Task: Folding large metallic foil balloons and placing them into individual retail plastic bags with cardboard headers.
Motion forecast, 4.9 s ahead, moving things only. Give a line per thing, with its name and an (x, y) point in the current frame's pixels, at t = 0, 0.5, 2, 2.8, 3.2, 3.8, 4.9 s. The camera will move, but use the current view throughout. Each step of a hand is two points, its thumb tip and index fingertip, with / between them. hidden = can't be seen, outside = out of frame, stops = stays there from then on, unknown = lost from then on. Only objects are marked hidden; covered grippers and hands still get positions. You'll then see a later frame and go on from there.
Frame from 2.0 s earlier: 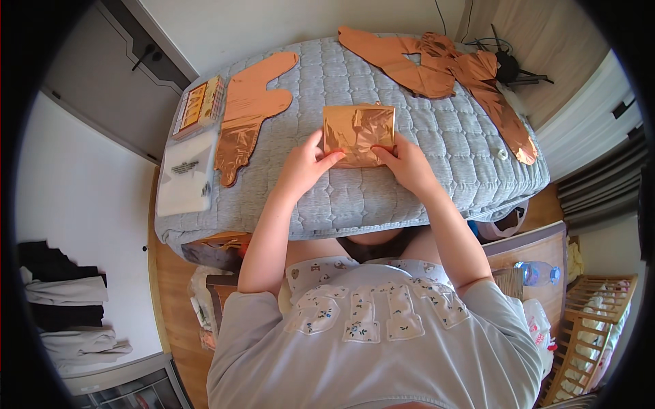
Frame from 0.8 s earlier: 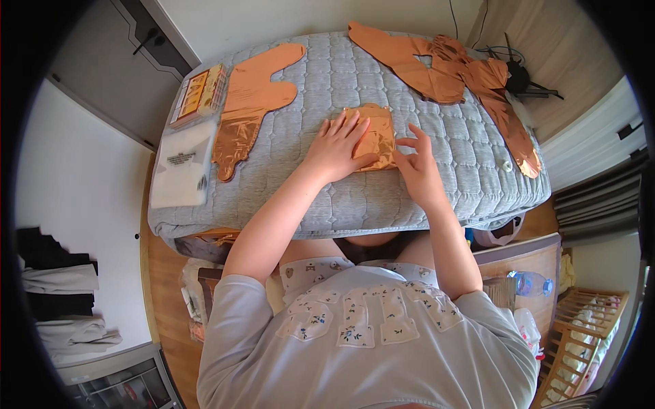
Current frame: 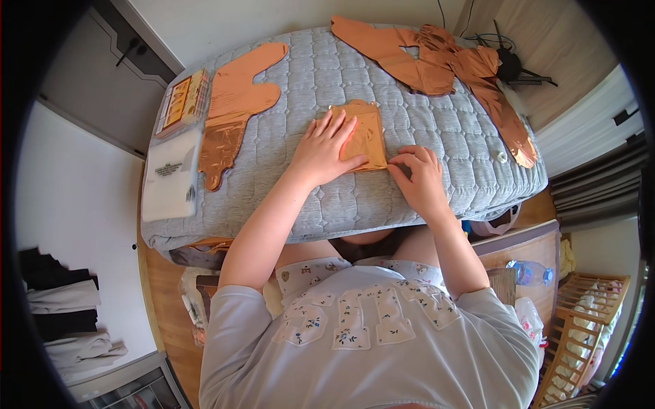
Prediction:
folded rose-gold foil balloon: (357, 136) (356, 136) (357, 135) (354, 137) (348, 139) (349, 137) (342, 185)
right hand: (394, 168)/(396, 162) (385, 166)/(388, 165) (397, 123)/(379, 115) (377, 175)/(368, 121) (378, 178)/(369, 121) (380, 178)/(368, 117) (378, 223)/(366, 158)

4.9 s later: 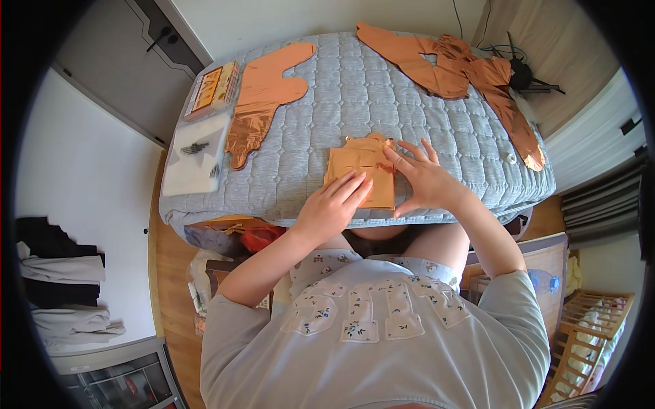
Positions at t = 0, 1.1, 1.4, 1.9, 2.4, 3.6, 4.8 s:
folded rose-gold foil balloon: (361, 174) (369, 158) (370, 157) (368, 160) stops
left hand: (356, 203)/(367, 183) (358, 142)/(369, 120) (360, 142)/(369, 120) (362, 143)/(370, 122) (361, 143)/(370, 121) (373, 146)/(382, 120) (368, 152)/(383, 122)
right hand: (393, 213)/(385, 150) (389, 138)/(394, 134) (393, 135)/(384, 123) (387, 140)/(377, 132) (387, 138)/(379, 131) (388, 146)/(383, 140) (386, 158)/(386, 154)

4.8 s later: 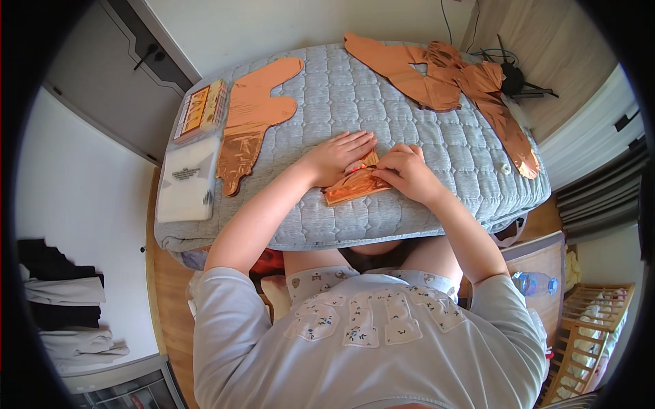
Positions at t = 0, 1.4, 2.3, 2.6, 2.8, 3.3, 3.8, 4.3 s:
folded rose-gold foil balloon: (356, 177) (367, 180) (368, 185) (368, 186) (369, 185) (363, 184) stops
left hand: (360, 171)/(374, 139) (357, 170)/(355, 144) (360, 175)/(370, 151) (360, 178)/(367, 152) (362, 177)/(367, 152) (344, 188)/(360, 153) (331, 210)/(351, 161) (364, 232)/(363, 191)
right hand: (378, 177)/(378, 173) (374, 183)/(371, 176) (383, 200)/(377, 184) (380, 211)/(374, 202) (376, 203)/(374, 196) (373, 185)/(370, 180) stops

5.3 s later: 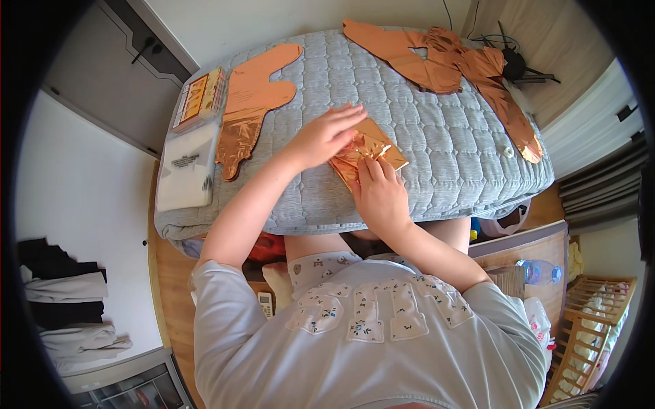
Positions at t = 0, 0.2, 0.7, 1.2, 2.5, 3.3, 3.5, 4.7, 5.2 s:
left hand: (353, 135)/(365, 116) (361, 157)/(370, 131) (364, 170)/(369, 131) (359, 148)/(370, 126) unknown
right hand: (355, 180)/(361, 162) (359, 179)/(364, 166) (366, 161)/(361, 153) (392, 153)/(393, 140) (404, 158)/(403, 146) (401, 172)/(399, 161) (411, 165)/(410, 156) (396, 170)/(393, 161) (379, 193)/(377, 160)

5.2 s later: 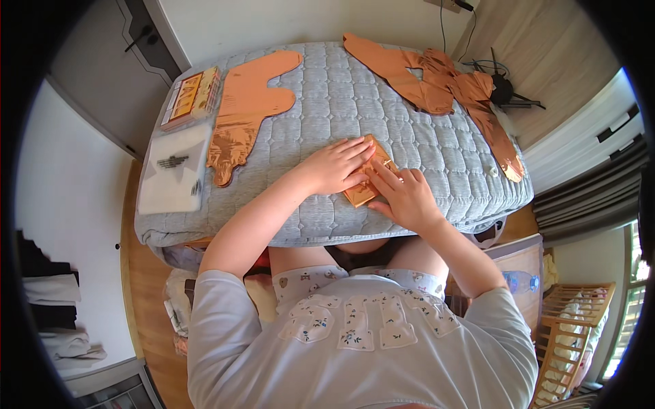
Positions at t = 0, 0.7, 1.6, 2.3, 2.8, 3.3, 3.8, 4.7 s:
folded rose-gold foil balloon: (364, 172) (365, 207) (500, 136) (466, 132) (375, 135) (372, 138) (379, 160) (373, 167)
cardboard backing card: hidden hidden (198, 86) (338, 104) (386, 185) (382, 176) stops
left hand: (360, 176)/(372, 146) (336, 160)/(332, 132) (199, 100)/(194, 100) (282, 124)/(274, 104) (340, 196)/(348, 179) (341, 197)/(347, 182) (373, 168)/(363, 130) (370, 183)/(378, 150)
right hand: (372, 207)/(372, 174) (393, 219)/(379, 210) (509, 150)/(504, 145) (477, 142)/(468, 140) (395, 133)/(384, 134) (389, 142)/(381, 142) (392, 160)/(388, 163) (379, 178)/(384, 144)

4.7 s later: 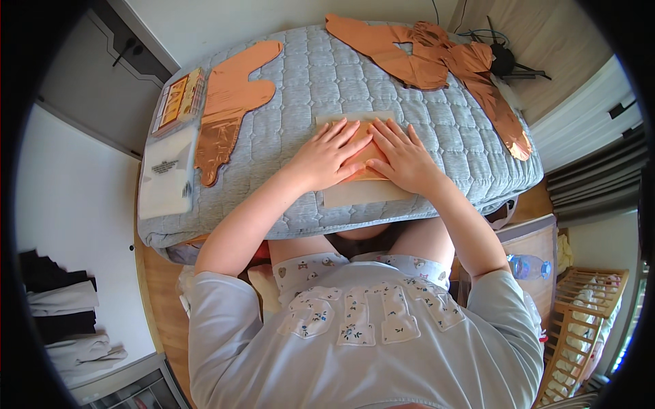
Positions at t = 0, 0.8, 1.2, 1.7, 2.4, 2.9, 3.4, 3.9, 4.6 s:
folded rose-gold foil balloon: (363, 151) (367, 152) (364, 154) (364, 149) (364, 148) (370, 169) (371, 140) (375, 131) (374, 139)
cardboard backing card: (362, 161) (362, 161) (362, 161) (360, 158) (353, 159) (362, 178) (364, 149) (365, 140) (369, 146)
clear plastic bag: hidden hidden hidden hidden (172, 183) (276, 195) (276, 189) (278, 183) (293, 165)
left hand: (361, 169)/(367, 134) (344, 193)/(366, 154) (344, 194)/(357, 143) (302, 176)/(277, 128) (164, 184)/(161, 186) (253, 164)/(250, 151) (307, 179)/(294, 151) (316, 160)/(291, 137) (335, 142)/(310, 122)
right hand: (370, 163)/(374, 126) (391, 180)/(378, 116) (342, 174)/(349, 126) (342, 175)/(350, 127) (349, 173)/(349, 126) (355, 195)/(355, 147) (350, 162)/(357, 119) (349, 144)/(368, 105) (349, 155)/(366, 114)

